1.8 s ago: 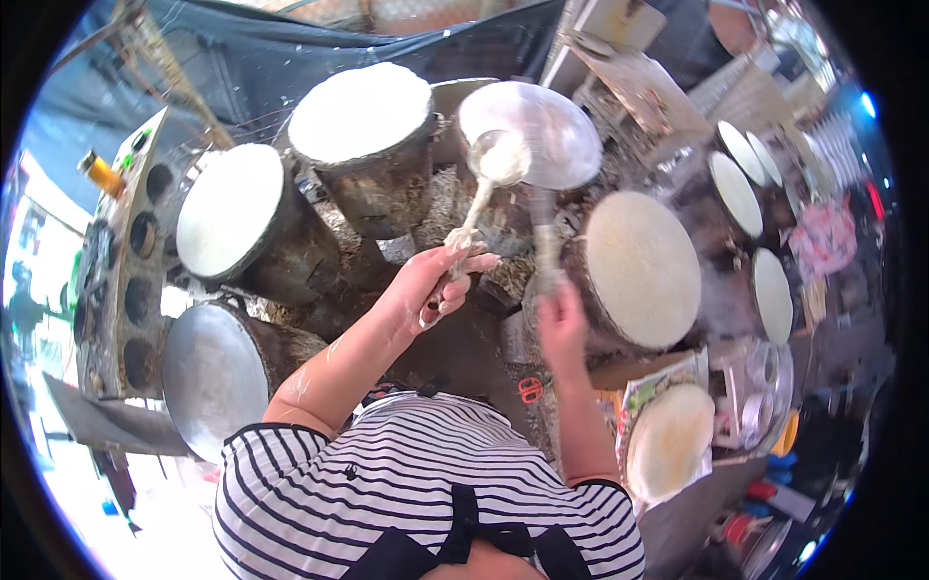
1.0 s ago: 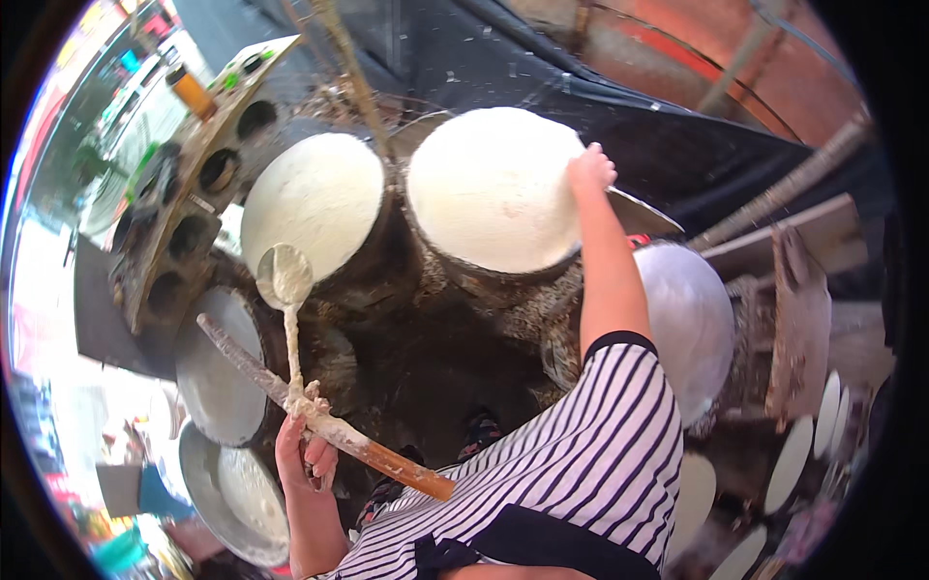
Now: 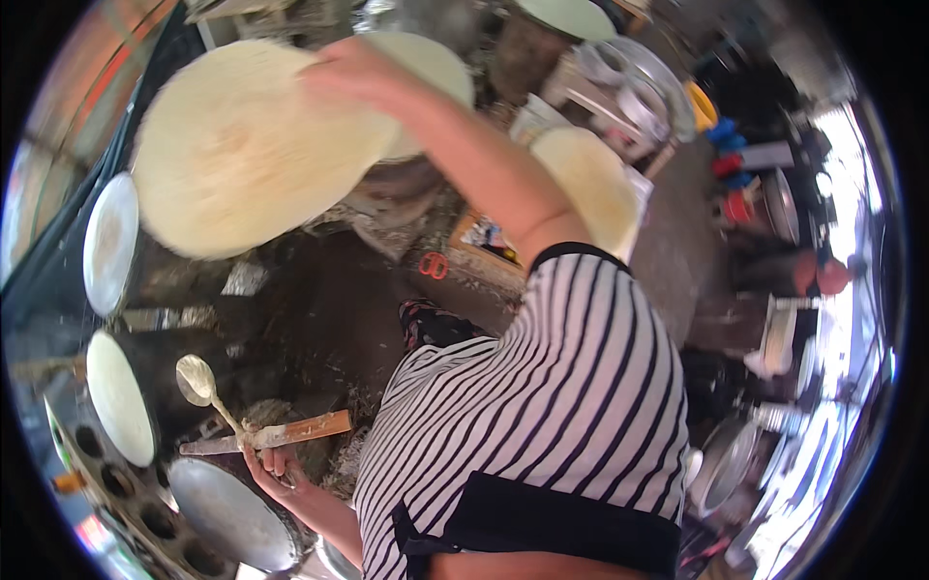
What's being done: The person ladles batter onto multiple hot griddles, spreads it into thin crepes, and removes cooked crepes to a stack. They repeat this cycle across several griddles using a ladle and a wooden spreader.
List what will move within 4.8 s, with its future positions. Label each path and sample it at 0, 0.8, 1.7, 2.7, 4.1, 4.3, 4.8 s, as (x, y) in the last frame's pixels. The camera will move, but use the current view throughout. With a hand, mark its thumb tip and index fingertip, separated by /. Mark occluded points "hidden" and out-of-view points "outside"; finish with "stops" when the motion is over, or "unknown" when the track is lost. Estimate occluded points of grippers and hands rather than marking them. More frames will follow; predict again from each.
metal ladle: (221, 409) (275, 385) (413, 536) (396, 518) outside outside (178, 559)
long flat spreader with wooden handle: (269, 436) (316, 423) (439, 516) (355, 518) (286, 559) (242, 524) (165, 450)
thin round crepe: (258, 145) (621, 202) hidden hidden hidden hidden hidden
left hand: (248, 448)/(250, 436) (292, 432)/(292, 414) (436, 524)/(430, 510) (394, 503)/(398, 497) outside outside (200, 570)/(204, 568)
right hand: (304, 83)/(310, 83) (575, 246)/(577, 232) (441, 490)/(449, 487) (337, 502)/(337, 497) (280, 519)/(282, 520) (255, 495)/(260, 495) (181, 421)/(178, 414)

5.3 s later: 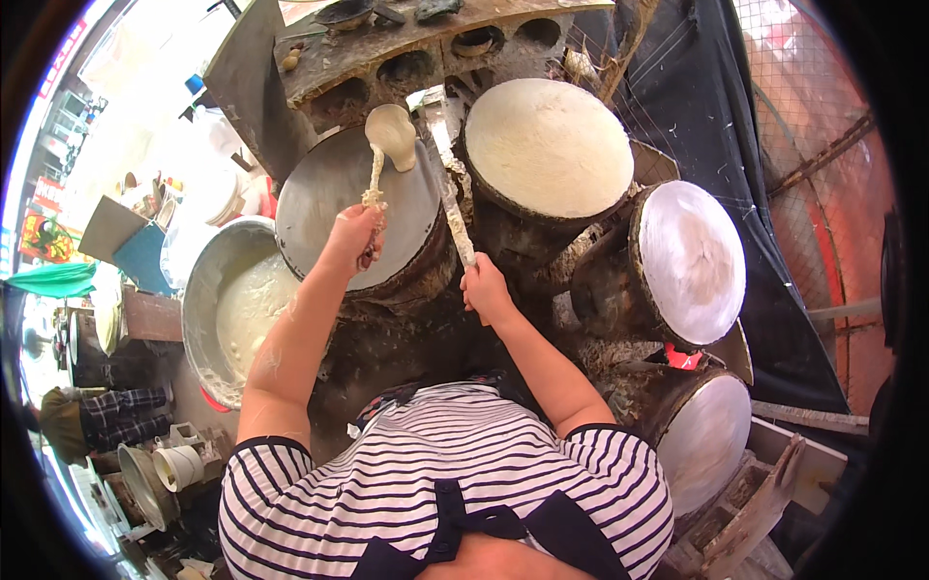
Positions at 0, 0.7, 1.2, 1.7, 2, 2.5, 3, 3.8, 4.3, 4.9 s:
metal ladle: (377, 171) (372, 175) (329, 187) (298, 188) (273, 204) (253, 230) (242, 250) (244, 317) (284, 280) (259, 304)
long flat spreader with wooden handle: (454, 217) (430, 220) (402, 204) (421, 187) (411, 185) (393, 192) (378, 184) (372, 181) (379, 188) (371, 184)
left hand: (381, 206)/(380, 218) (353, 236)/(346, 205) (334, 242)/(316, 217) (320, 247)/(311, 232) (305, 258)/(301, 251) (286, 278)/(288, 275) (276, 295)/(280, 297) (279, 339)/(282, 341) (319, 326)/(319, 326) (297, 331)/(303, 334)
right hand: (470, 268)/(466, 265) (436, 283)/(438, 264) (420, 260)/(421, 241) (428, 240)/(431, 221) (420, 226)/(422, 209) (408, 241)/(411, 220) (397, 219)/(395, 202) (396, 207)/(390, 190) (401, 204)/(391, 190) (391, 196)/(379, 185)

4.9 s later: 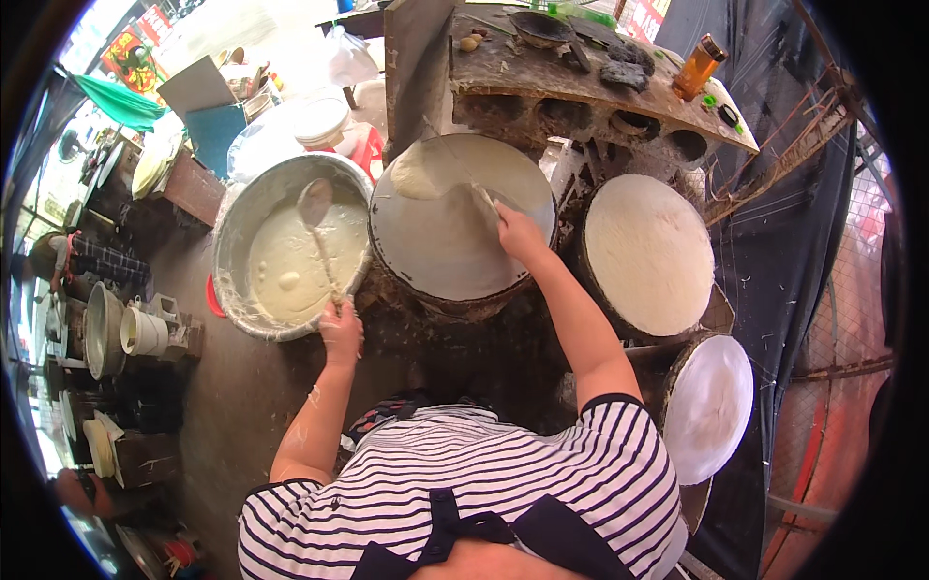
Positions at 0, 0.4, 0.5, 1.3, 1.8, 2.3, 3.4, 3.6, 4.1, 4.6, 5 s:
metal ladle: (324, 254) (312, 260) (308, 258) (276, 303) (275, 280) (271, 284) (300, 291) (308, 293) (315, 295) (320, 301) (314, 296)
long flat spreader with wooden handle: (486, 203) (468, 202) (467, 188) (473, 229) (372, 259) (391, 288) (465, 316) (423, 322) (452, 310) (510, 285) (530, 246)
left hand: (348, 299)/(351, 304) (341, 307)/(345, 313) (334, 307)/(339, 313) (305, 344)/(309, 354) (288, 324)/(289, 333) (283, 326)/(283, 333) (312, 328)/(311, 338) (320, 327)/(318, 338) (327, 329)/(326, 341) (336, 333)/(335, 345) (325, 327)/(326, 339)
right hand: (499, 225)/(492, 208) (509, 232)/(498, 218) (502, 216)/(492, 202) (538, 239)/(530, 227) (374, 292)/(365, 304) (384, 318)/(371, 329) (460, 345)/(444, 363) (433, 348)/(422, 368) (470, 346)/(463, 368) (516, 318)/(514, 333) (536, 294)/(538, 306)

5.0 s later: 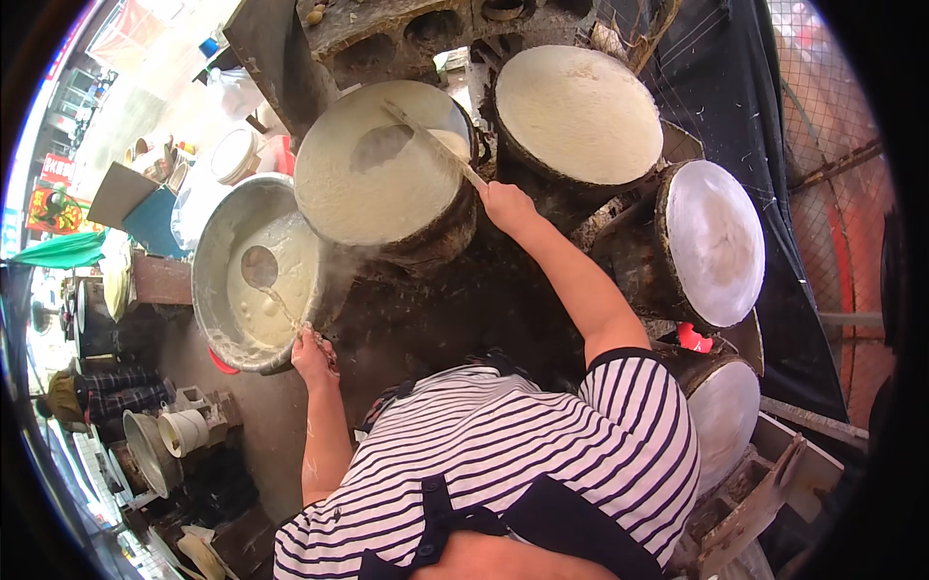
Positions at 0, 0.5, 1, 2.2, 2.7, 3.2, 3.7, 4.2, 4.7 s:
metal ladle: (282, 302) (274, 304) (273, 290) (299, 236) (336, 196) (317, 230) (197, 245) (254, 299) (257, 319)
long flat spreader with wooden handle: (453, 157) (453, 122) (456, 148) (390, 186) (409, 251) (352, 247) (427, 185) (284, 309) (275, 353)
left hand: (305, 324)/(311, 334) (301, 330)/(308, 341) (299, 319)/(305, 327) (321, 281)/(324, 290) (340, 240)/(333, 226) (317, 248)/(317, 254) (190, 278)/(193, 290) (255, 322)/(267, 315) (260, 350)/(269, 342)
right hand: (480, 197)/(491, 208) (478, 175)/(478, 153) (480, 201)/(482, 174) (429, 225)/(422, 202) (405, 288)/(420, 261) (360, 275)/(368, 254) (448, 243)/(442, 218) (310, 338)/(316, 319) (423, 282)/(424, 282)

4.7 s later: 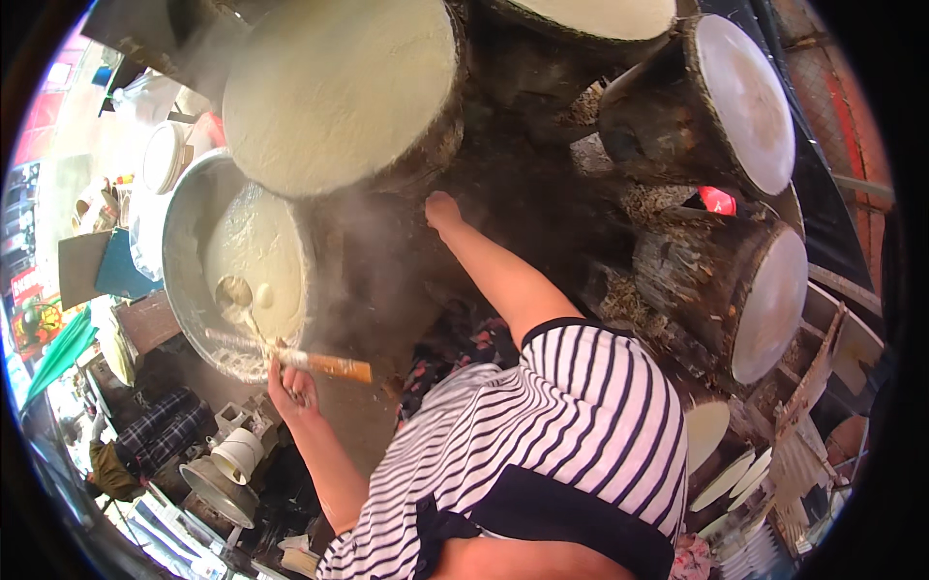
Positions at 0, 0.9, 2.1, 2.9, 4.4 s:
long flat spreader with wooden handle: (290, 357) (294, 368) (287, 313) (256, 323) (291, 348)
thin round crepe: (598, 13) (598, 13) outside (634, 310) (518, 513)
left hand: (272, 362)/(278, 346) (271, 372)/(277, 354) (263, 327)/(269, 327) (239, 319)/(238, 338) (258, 344)/(265, 329)
right hand: (424, 201)/(425, 200) (423, 188)/(426, 196) outside (718, 375)/(717, 347) (494, 464)/(497, 457)

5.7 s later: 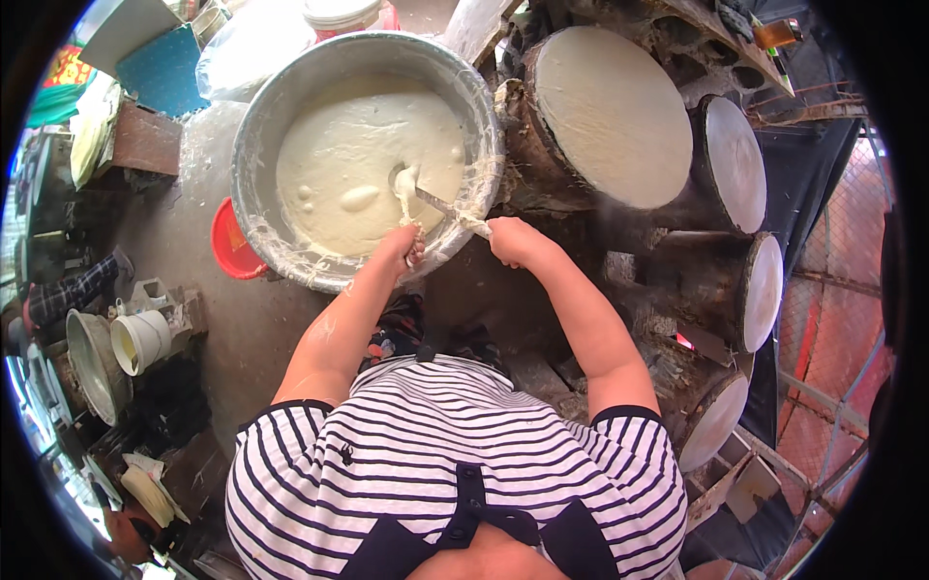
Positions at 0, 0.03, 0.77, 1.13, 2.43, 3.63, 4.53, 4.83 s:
metal ladle: (405, 207) (407, 208) (335, 191) (450, 219) (714, 459) (730, 441) (748, 423) (748, 419)
long flat spreader with wooden handle: (462, 217) (465, 218) (534, 138) (594, 225) (665, 452) (681, 450) (693, 447) (706, 438)
left hand: (417, 227)/(417, 235) (417, 224)/(417, 232) (332, 235)/(344, 255) (413, 262)/(411, 294) (709, 449)/(707, 442) (721, 418)/(730, 423) (735, 413)/(732, 410) (736, 408)/(733, 405)
right hand: (499, 239)/(495, 241) (501, 239)/(498, 241) (625, 199)/(613, 175) (607, 273)/(618, 256) (656, 436)/(657, 432) (677, 431)/(675, 435) (687, 438)/(685, 441) (692, 429)/(689, 432)

